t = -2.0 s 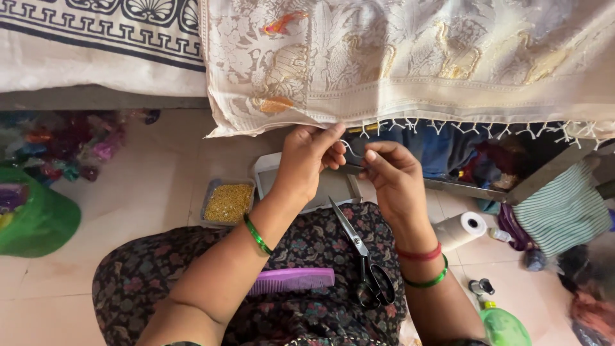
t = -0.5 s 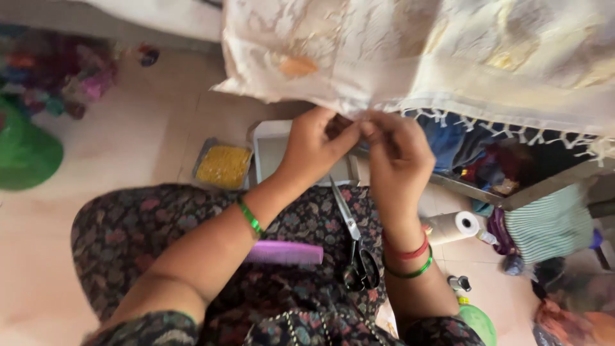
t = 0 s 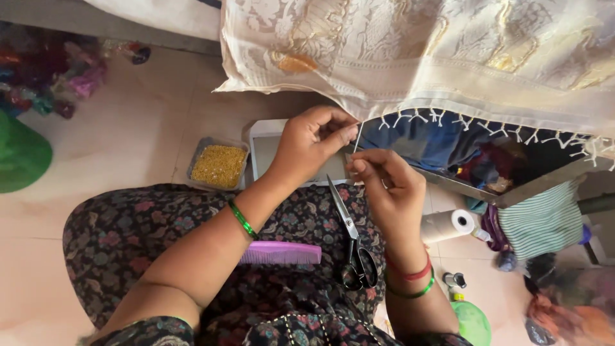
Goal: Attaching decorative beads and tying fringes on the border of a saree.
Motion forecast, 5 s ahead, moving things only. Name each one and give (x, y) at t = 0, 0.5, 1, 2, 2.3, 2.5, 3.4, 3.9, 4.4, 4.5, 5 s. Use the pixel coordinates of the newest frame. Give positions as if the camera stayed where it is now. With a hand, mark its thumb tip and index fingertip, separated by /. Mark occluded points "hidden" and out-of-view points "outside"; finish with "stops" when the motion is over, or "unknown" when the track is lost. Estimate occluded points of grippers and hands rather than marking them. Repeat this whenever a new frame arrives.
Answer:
cream embroidered saree: (394, 53) (385, 63) (388, 63) (394, 56) (389, 58) (393, 59) (398, 55) (399, 56) (389, 64) (386, 66) (385, 75)
short white tassel thread bundle: (358, 137) (359, 130) (357, 128) (360, 127) (365, 128) (366, 129) (348, 116) (356, 126) (364, 135) stops
left hand: (352, 131)/(353, 125) (351, 140)/(354, 136) (350, 139)/(353, 136) (346, 128)/(349, 133) (354, 136)/(362, 129) (355, 143)/(366, 127) (347, 126)/(343, 124) (348, 133)/(349, 124) (360, 145)/(355, 141) (359, 145)/(352, 142) (352, 134)/(347, 138)
right hand: (361, 160)/(358, 155) (374, 136)/(365, 128) (365, 142)/(353, 133) (362, 136)/(366, 133) (368, 141)/(368, 133) (371, 145)/(369, 138) (362, 126)/(350, 107) (369, 128)/(360, 116) (368, 141)/(371, 139) (370, 142)/(372, 141) (385, 139)/(379, 138)

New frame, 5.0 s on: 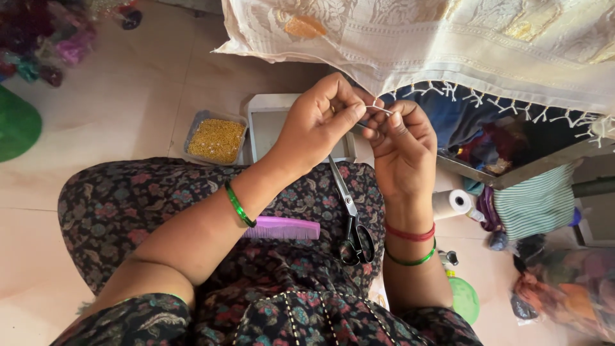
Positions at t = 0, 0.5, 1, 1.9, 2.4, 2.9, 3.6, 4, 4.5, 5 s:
cream embroidered saree: (404, 40) (416, 30) (435, 30) (410, 41) (404, 41) (404, 41) (396, 38) (410, 30) (398, 54) (402, 55)
black-handled scissors: (352, 212) (352, 212) (352, 212) (352, 212) (352, 212) (352, 212) (352, 212) (352, 212) (359, 209) (383, 196)
short white tassel thread bundle: (377, 108) (379, 110) (379, 109) (381, 105) (379, 101) (382, 103) (368, 118) (343, 109) (348, 112) (352, 91)
left hand: (363, 106)/(357, 111) (368, 121)/(374, 115) (371, 117)/(369, 108) (374, 117)/(370, 112) (359, 98)/(352, 101) (357, 102)/(350, 104) (366, 103)/(371, 104) (350, 90)/(348, 93) (359, 91)/(354, 98) (344, 100)/(340, 105)
right hand: (397, 113)/(391, 112) (376, 132)/(379, 133) (393, 115)/(398, 94) (382, 116)/(387, 112) (400, 106)/(399, 105) (397, 113)/(396, 112) (367, 129)/(372, 128) (360, 178)/(360, 176) (354, 254)/(363, 238) (368, 232)/(377, 230)

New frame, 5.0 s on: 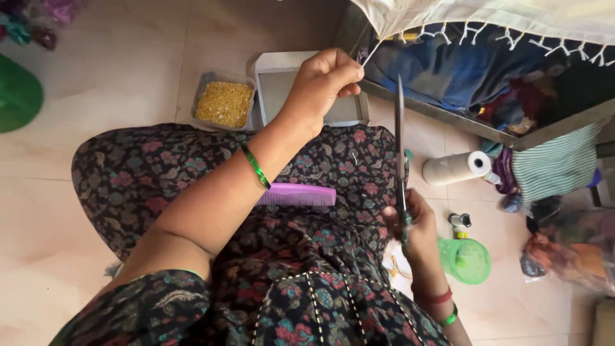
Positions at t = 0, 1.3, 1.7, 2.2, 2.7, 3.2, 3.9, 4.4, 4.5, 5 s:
cream embroidered saree: (432, 10) outside stops
black-handled scissors: (401, 173) (369, 201) stops
short white tassel thread bundle: (368, 58) (352, 170) (353, 166) (356, 164) (388, 154) (354, 164) (364, 162) (362, 164) (363, 163) (358, 162)
left hand: (359, 68)/(354, 74) (350, 168)/(348, 165) (346, 161)/(345, 153) (348, 165)/(347, 165) (326, 133)/(322, 128) (347, 153)/(344, 154) (335, 140)/(333, 147) (353, 169)/(352, 168) stops
right hand: (382, 210)/(391, 208) (353, 179)/(349, 176) (359, 173)/(356, 170) (350, 176)/(349, 174) (387, 163)/(384, 160) (361, 175)/(358, 172) (372, 173)/(369, 172) (356, 178)/(354, 176) stops

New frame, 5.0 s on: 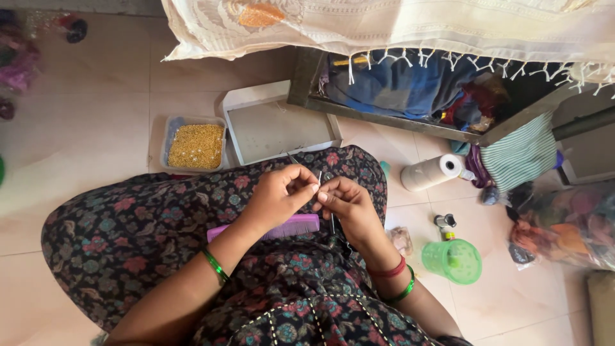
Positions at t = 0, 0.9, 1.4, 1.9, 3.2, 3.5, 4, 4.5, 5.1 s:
short white tassel thread bundle: (320, 179) (314, 191) (322, 193) hidden hidden hidden hidden hidden hidden
left hand: (314, 187)/(313, 185) (311, 183)/(310, 180) (305, 171)/(302, 172) (243, 137)/(242, 130) (244, 160)/(248, 156) (257, 160)/(260, 155) (262, 163)/(264, 158) (261, 165)/(262, 161) (253, 166)/(254, 162)
right hand: (322, 194)/(319, 193) (320, 196)/(319, 192) (328, 194)/(328, 191) (436, 125)/(440, 104) (525, 166)/(528, 163) (466, 180)/(473, 167) (501, 160)/(497, 163) (483, 161)/(490, 159) (482, 143)/(483, 139)

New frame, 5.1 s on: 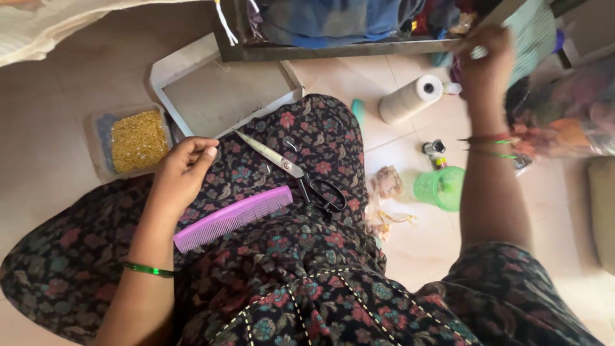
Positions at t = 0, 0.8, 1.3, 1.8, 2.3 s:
long white thread strand: hidden (392, 199) (346, 113) (320, 88) (238, 153)
left hand: (215, 150)/(216, 144) (405, 193)/(414, 167) (302, 71)/(318, 70) (245, 66)/(271, 65) (162, 144)/(197, 135)
right hand: (466, 54)/(466, 49) (468, 214)/(468, 232) unknown

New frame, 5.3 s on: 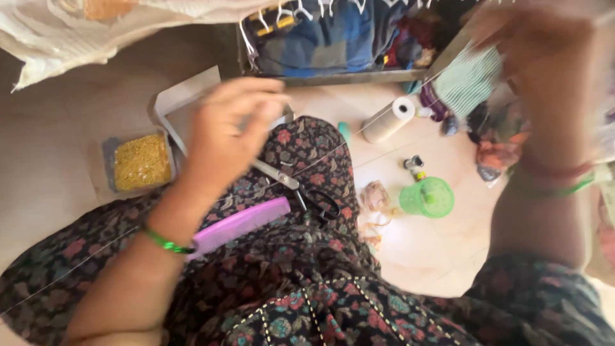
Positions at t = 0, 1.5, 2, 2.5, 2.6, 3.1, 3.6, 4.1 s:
black-handled scissors: (293, 185) (293, 185) (293, 185) (293, 185) (293, 185) (293, 185) (305, 185) (345, 198)
long white thread strand: (336, 147) (355, 101) (346, 131) (344, 140) (347, 154) (346, 148) (324, 88) (292, 90)
left hand: (276, 105)/(283, 99) (341, 116)/(363, 71) (340, 151)/(347, 137) (337, 144)/(330, 141) (338, 149)/(334, 149) (342, 153)/(335, 148) (318, 91)/(314, 92) (285, 96)/(280, 93)
right hand: (506, 38)/(487, 51) (370, 119)/(361, 116) (353, 137)/(355, 132) (360, 135)/(358, 131) (343, 156)/(342, 125) (352, 146)/(352, 145) (322, 220)/(321, 206) (362, 221)/(360, 205)

